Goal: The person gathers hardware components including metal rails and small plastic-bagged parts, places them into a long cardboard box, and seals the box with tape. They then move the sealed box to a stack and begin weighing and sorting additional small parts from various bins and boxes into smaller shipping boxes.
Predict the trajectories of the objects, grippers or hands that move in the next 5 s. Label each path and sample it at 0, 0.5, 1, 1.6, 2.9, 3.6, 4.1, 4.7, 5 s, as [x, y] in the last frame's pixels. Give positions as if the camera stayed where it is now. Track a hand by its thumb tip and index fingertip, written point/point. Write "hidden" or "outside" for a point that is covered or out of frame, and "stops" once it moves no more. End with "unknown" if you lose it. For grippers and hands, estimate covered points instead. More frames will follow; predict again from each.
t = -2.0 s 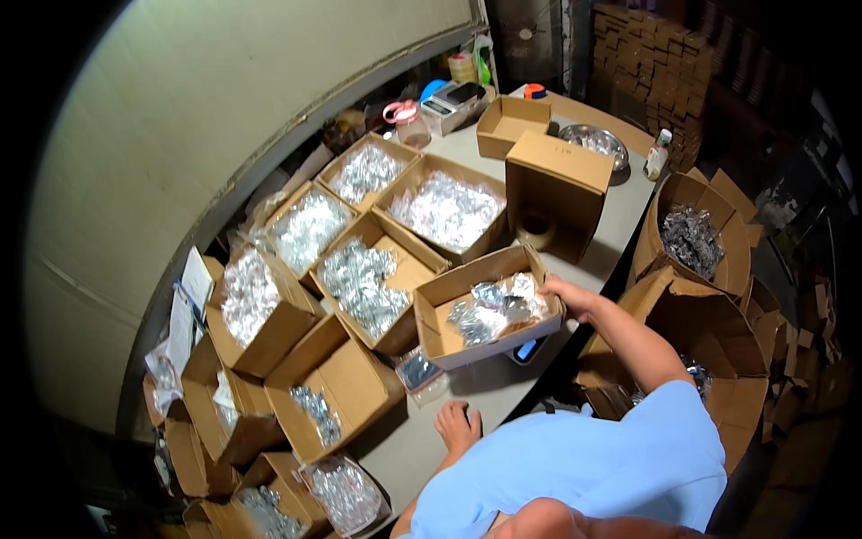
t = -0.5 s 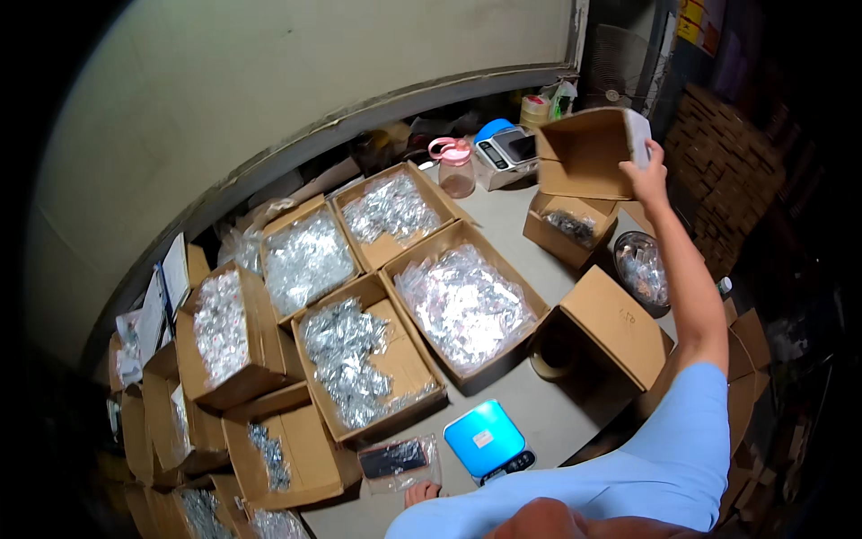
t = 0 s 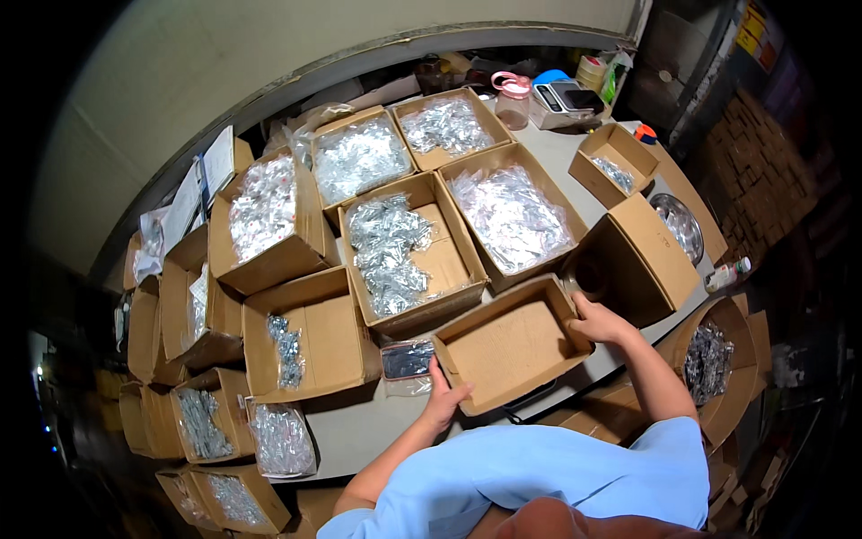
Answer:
shallow white-sided cardboard box: [512, 345] [497, 360] stops
small bag of silver fasteners: hidden hidden hidden hidden hidden hidden hidden [306, 335] [290, 260]
left hand: [471, 383]/[442, 354] [436, 329]/[421, 306] [408, 276]/[403, 276] [341, 176]/[343, 174] [516, 331]/[525, 325] [475, 341]/[484, 319] [404, 392]/[386, 371] [292, 402]/[289, 402] [278, 408]/[275, 412]
right hand: [571, 325]/[569, 297] [509, 265]/[510, 260] [492, 158]/[490, 160] [458, 180]/[456, 177] [462, 170]/[463, 166] [464, 228]/[461, 232] [382, 340]/[384, 331] [306, 326]/[308, 325] [262, 227]/[268, 228]

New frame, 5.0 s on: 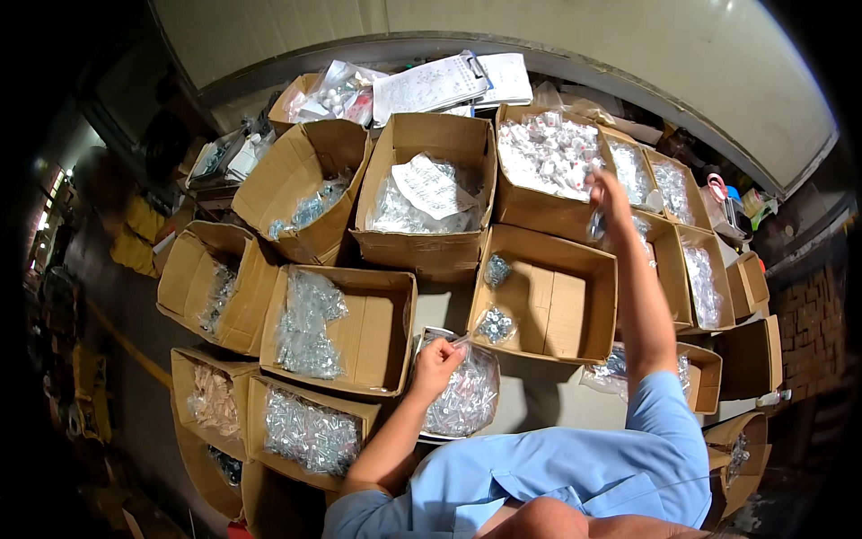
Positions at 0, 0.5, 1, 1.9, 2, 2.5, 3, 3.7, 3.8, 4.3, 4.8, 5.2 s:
small bag of silver fasteners: [597, 224] [571, 179] [616, 246] [675, 379] [691, 389] hidden hidden hidden hidden hidden hidden hidden
small clear bag of screws: [455, 345] [409, 273] [528, 307] [664, 347] [682, 374] hidden hidden hidden hidden hidden hidden hidden
bunch of small bags of metal fittings: hidden hidden hidden hidden hidden hidden hidden [294, 345] [291, 308] [402, 178] [360, 191] [388, 165]
left hand: [463, 352]/[456, 355] [417, 249]/[409, 251] [399, 234]/[400, 217] [664, 344]/[656, 348] [684, 359]/[679, 358] [561, 379]/[560, 357] [354, 437]/[332, 418] [360, 435]/[357, 432] [362, 432]/[361, 425] [384, 445]/[384, 435] [276, 407]/[273, 404] [245, 384]/[240, 375]
right hand: [592, 179]/[585, 182] [567, 177]/[567, 166] [574, 159]/[571, 148] [680, 379]/[682, 375] [683, 395]/[687, 391] [656, 396]/[660, 389] [390, 371]/[385, 359] [308, 328]/[318, 321] [294, 276]/[300, 271] [389, 189]/[394, 184] [371, 193]/[364, 199] [393, 179]/[397, 180]

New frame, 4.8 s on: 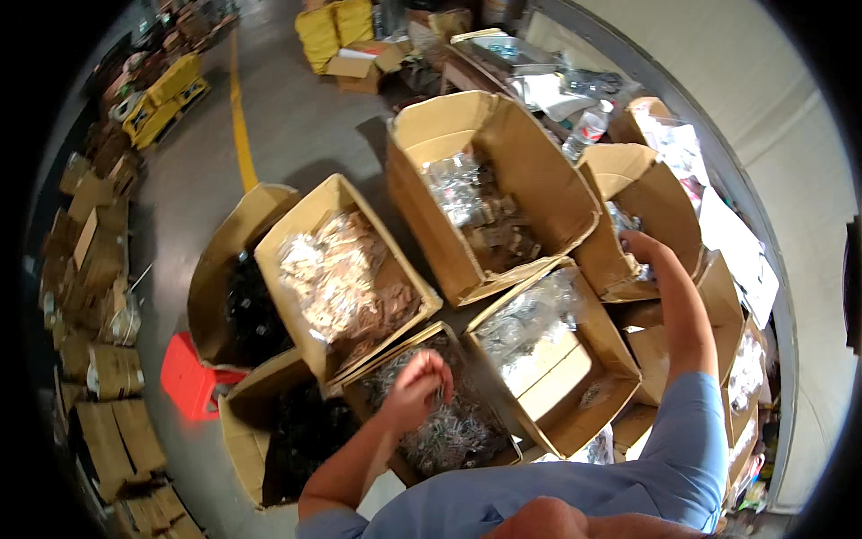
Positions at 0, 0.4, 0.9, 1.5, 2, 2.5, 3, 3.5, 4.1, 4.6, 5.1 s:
bunch of small bags of metal fittings: [628, 248] [652, 247] [643, 169] [517, 212] [522, 191] [658, 499] outside outside outside outside hidden
small bag of wooden dowels: hidden hidden [354, 302] [353, 323] [306, 392] [432, 459] outside outside stops
left hand: [440, 379]/[441, 375] [387, 295]/[386, 279] [372, 315]/[373, 299] [350, 326]/[346, 327] [273, 393]/[277, 393] [447, 420]/[447, 423] outside outside/[643, 538] unknown
right hand: [630, 257]/[619, 252] [642, 258]/[641, 260] [662, 173]/[657, 176] [523, 230]/[512, 220] [529, 179]/[537, 179] [689, 487]/[676, 496] outside outside outside outside outside

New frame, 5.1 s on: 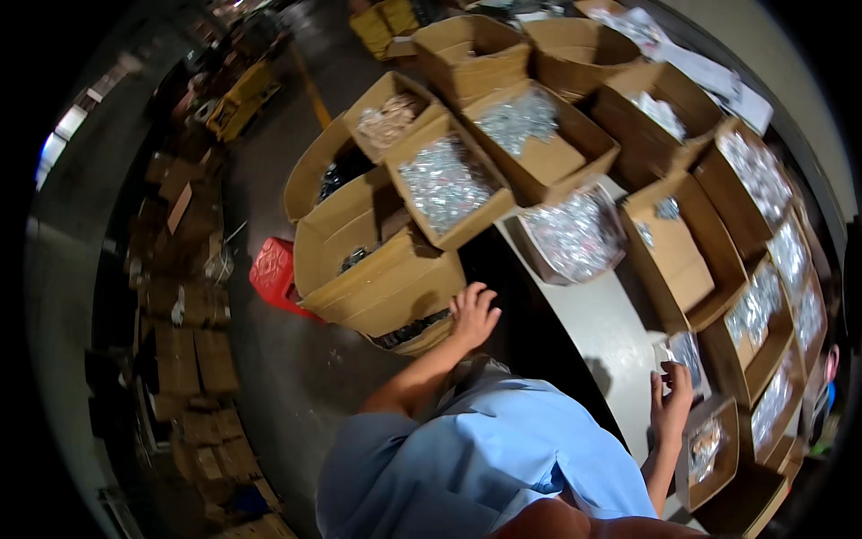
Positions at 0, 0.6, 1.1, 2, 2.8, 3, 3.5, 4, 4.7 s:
bunch of bags of black round parts: hidden hidden hidden [381, 284] [314, 332] [312, 345] [367, 259] [387, 307] [380, 298]
left hand: [496, 312]/[491, 295] [388, 284]/[379, 278] [387, 275]/[393, 274] [375, 291]/[379, 283] [308, 357]/[324, 322] [283, 363]/[315, 332] [326, 210]/[329, 205] [336, 194]/[344, 188] [353, 191]/[346, 192]
right hand: [657, 376]/[666, 368] [438, 282]/[444, 271] [419, 332]/[427, 319] [368, 433]/[379, 434] [298, 336]/[319, 325] [298, 344]/[325, 342] [357, 261]/[369, 260] [373, 297]/[385, 317] [369, 293]/[386, 296]

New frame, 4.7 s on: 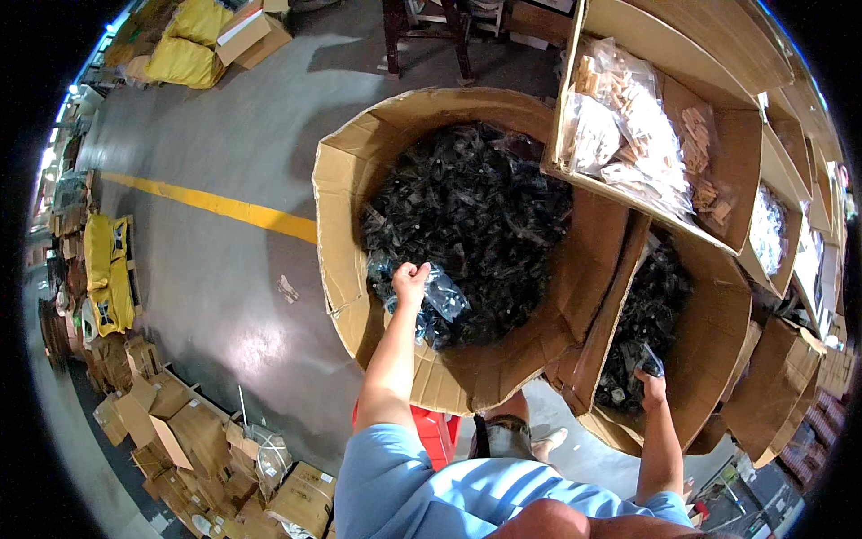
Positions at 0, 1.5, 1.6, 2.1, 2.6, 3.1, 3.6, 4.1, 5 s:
bunch of bags of black round parts: [649, 364] [628, 331] [616, 326] [634, 320] [654, 329] [742, 436] [779, 421] [826, 347] hidden
bunch of bags of black plastic fittings: [436, 294] [446, 302] [442, 318] [454, 309] [485, 292] [704, 363] [741, 375] [807, 291] [846, 233]
left hand: [426, 265]/[414, 276] [435, 298]/[442, 299] [434, 310]/[440, 310] [450, 305]/[455, 303] [492, 305]/[490, 293] [740, 423]/[736, 411] [774, 403]/[770, 408] [835, 304]/[831, 310] unknown
right hand: [635, 371]/[640, 355] [624, 337]/[641, 334] [616, 334]/[625, 337] [642, 313]/[651, 311] [665, 349]/[669, 334] [748, 479]/[760, 446] [781, 454]/[788, 435] [830, 375]/[834, 355] unknown

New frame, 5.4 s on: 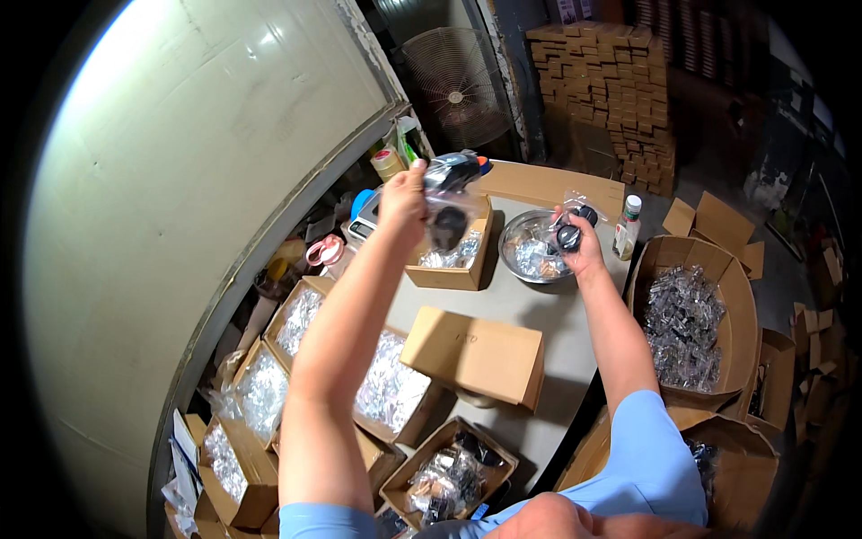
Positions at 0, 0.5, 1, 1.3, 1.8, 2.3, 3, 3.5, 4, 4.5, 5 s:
bunch of bags of black round parts: [572, 229] [561, 236] [557, 250] [557, 250] [557, 250] [557, 250] [557, 250] [557, 250] hidden hidden hidden
bunch of bags of black plastic fittings: [450, 195] [474, 181] [430, 245] stops
zip bag of black parts: hidden hidden hidden hidden hidden hidden [649, 537] [476, 490] [448, 479] stops
zip bag of black parts: hidden hidden hidden hidden hidden hidden [659, 526] [638, 463] [552, 255] stops
left hand: [421, 159]/[429, 178] [453, 170]/[459, 182] [388, 225]/[388, 230] [335, 418]/[337, 406] outside outside outside/[628, 517] [466, 501]/[472, 489] [484, 507]/[465, 498] [549, 474]/[558, 467] [564, 430]/[570, 418]
right hand: [575, 217]/[565, 211] [564, 217]/[549, 215] [467, 223]/[464, 230] [645, 326]/[637, 321] [627, 482]/[630, 477] [603, 525]/[615, 500] [686, 531]/[661, 526] [669, 467]/[651, 466] [613, 335]/[594, 321] [592, 505]/[600, 495] [589, 513]/[585, 506]

